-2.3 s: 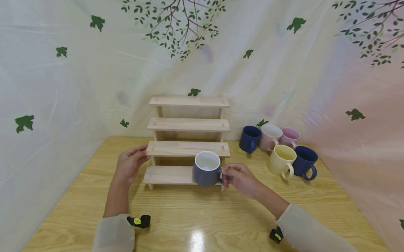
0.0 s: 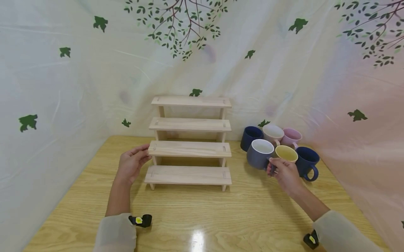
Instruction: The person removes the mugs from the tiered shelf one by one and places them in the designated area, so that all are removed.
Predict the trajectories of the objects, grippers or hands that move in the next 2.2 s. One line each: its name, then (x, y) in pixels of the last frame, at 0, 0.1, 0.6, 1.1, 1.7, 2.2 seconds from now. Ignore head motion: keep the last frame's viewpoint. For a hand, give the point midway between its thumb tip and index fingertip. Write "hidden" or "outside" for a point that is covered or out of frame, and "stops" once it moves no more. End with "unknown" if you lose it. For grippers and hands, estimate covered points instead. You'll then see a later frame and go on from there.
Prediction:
right hand: (269, 161) (268, 162) (267, 165) (267, 166) (265, 169) (265, 169)

